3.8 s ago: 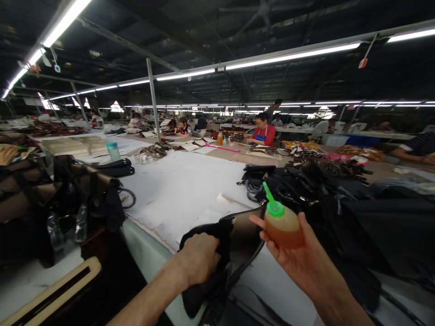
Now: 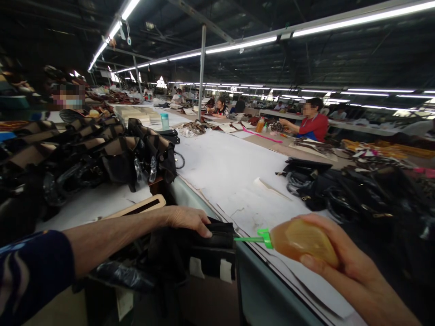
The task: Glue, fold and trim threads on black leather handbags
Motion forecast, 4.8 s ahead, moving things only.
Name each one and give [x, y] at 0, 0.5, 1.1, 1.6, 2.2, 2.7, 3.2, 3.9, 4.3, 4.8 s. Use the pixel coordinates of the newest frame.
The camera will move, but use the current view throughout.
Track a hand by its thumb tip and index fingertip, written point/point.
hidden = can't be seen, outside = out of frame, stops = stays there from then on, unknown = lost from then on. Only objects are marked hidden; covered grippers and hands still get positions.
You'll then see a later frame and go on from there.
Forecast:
glue bottle with green nozzle: [300, 242] [299, 242] [301, 241] [301, 247] [299, 248] [299, 255] [299, 263] [297, 276] [297, 284] [295, 288]
left hand: [210, 239]/[208, 242] [211, 240]/[209, 242] [211, 236]/[209, 240] [212, 234]/[211, 238] [213, 232]/[212, 237] [213, 229]/[212, 234] [214, 228]/[213, 232] [213, 225]/[213, 229] [214, 224]/[214, 228] [215, 222]/[214, 226]
right hand: [304, 251]/[301, 222] [303, 248]/[302, 222] [303, 247]/[303, 220] [303, 252]/[302, 225] [302, 253]/[299, 227] [300, 260]/[297, 232] [300, 271]/[296, 239] [300, 284]/[294, 251] [301, 293]/[294, 260] [296, 295]/[289, 262]

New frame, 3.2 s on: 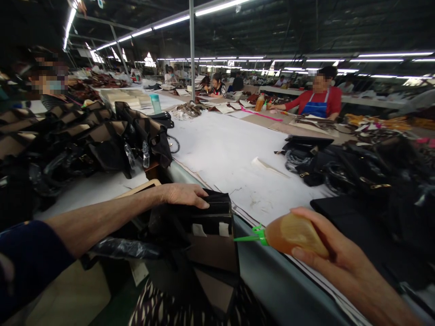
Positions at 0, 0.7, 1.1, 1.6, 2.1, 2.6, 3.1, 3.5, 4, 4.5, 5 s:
black leather handbag with tan lining: [196, 246] [194, 243] [195, 243] [195, 239] [206, 207] [225, 193] [229, 204] [228, 211] [226, 216] [225, 223] [223, 226]
glue bottle with green nozzle: [294, 235] [292, 247] [291, 254] [289, 257] [296, 227] [302, 204] [297, 206] [296, 209] [297, 216] [299, 220] [298, 226]
left hand: [208, 208]/[208, 212] [208, 205]/[208, 209] [209, 204]/[209, 207] [209, 202]/[209, 206] [220, 180]/[220, 182] [242, 178]/[239, 176] [247, 192]/[247, 189] [248, 199]/[247, 196] [246, 203]/[244, 202] [243, 210]/[242, 209] [242, 213]/[242, 211]
right hand: [295, 243]/[293, 214] [294, 255]/[290, 225] [294, 262]/[289, 233] [290, 264]/[284, 235] [301, 228]/[300, 211] [307, 203]/[307, 193] [300, 206]/[302, 195] [299, 209]/[300, 196] [299, 216]/[300, 202] [302, 221]/[301, 207] [301, 226]/[300, 212]

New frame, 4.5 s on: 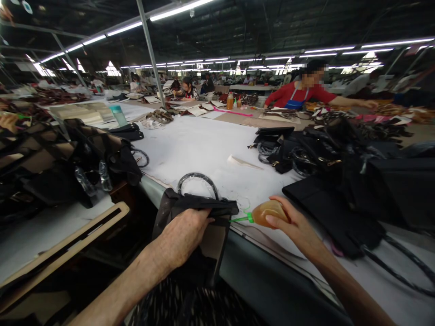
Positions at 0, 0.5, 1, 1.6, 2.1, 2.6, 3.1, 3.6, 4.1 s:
glue bottle with green nozzle: [269, 214] [268, 221] [269, 231] [270, 245] [271, 259] [273, 270] [275, 276] [274, 286] [285, 292]
right hand: [270, 214]/[270, 199] [270, 221]/[269, 205] [270, 231]/[270, 213] [272, 247]/[270, 223] [272, 262]/[269, 235] [276, 271]/[271, 245] [279, 266]/[272, 253] [276, 275]/[269, 264] [284, 305]/[282, 261]

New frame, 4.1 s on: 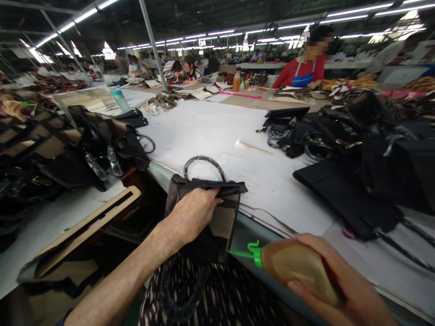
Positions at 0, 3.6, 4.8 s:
black leather handbag with tan lining: [202, 220] [226, 166] [247, 192]
glue bottle with green nozzle: [298, 269] [272, 117] [317, 136]
left hand: [219, 200]/[219, 197] [233, 189]/[232, 172] [236, 162]/[216, 161]
right hand: [297, 280]/[295, 241] [289, 112]/[262, 122] [334, 123]/[298, 132]

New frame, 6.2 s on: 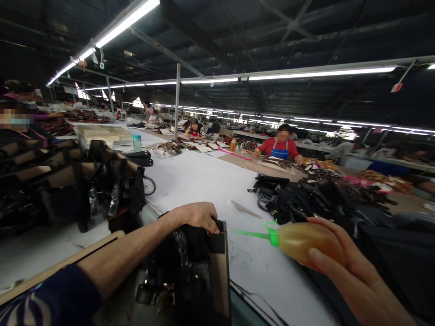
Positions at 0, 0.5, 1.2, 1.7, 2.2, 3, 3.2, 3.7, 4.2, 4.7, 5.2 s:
black leather handbag with tan lining: [185, 276] [177, 291] [171, 298] [171, 307] [172, 313] [178, 300] [185, 283] [197, 204] [195, 227] [194, 236] [192, 244]
glue bottle with green nozzle: hidden [284, 248] [273, 252] [274, 255] [278, 280] [280, 317] [281, 312] [281, 259] [264, 246] [255, 244] [257, 251]
left hand: [217, 232]/[211, 233] [215, 247]/[209, 246] [212, 248]/[207, 245] [212, 245]/[206, 242] [210, 243]/[205, 241] [209, 236]/[203, 236] [210, 227]/[204, 227] [221, 197]/[218, 192] [217, 218]/[220, 212] [214, 230]/[218, 221] [211, 240]/[215, 231]

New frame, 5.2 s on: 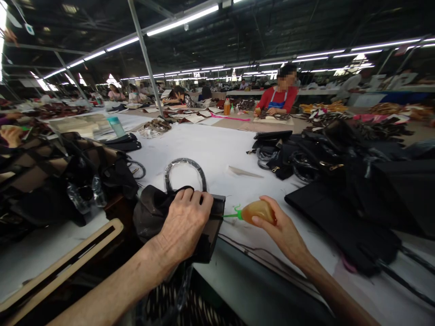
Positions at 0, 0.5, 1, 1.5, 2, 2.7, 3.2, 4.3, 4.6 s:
black leather handbag with tan lining: [179, 225] [179, 234] [178, 234] [179, 234] [178, 236] [179, 237] stops
glue bottle with green nozzle: [258, 214] [259, 218] [255, 216] [259, 219] [259, 223] [261, 241] [263, 251] [265, 266] [266, 265]
left hand: [202, 215]/[205, 204] [197, 229]/[204, 218] [198, 231]/[203, 222] [197, 230]/[202, 226] [197, 235]/[203, 230] stops
right hand: [256, 215]/[261, 199] [260, 221]/[262, 203] [254, 220]/[258, 201] [258, 220]/[262, 203] [259, 223]/[261, 207] [261, 243]/[262, 220] [263, 254]/[262, 230] [266, 263]/[264, 243] [269, 260]/[266, 246]

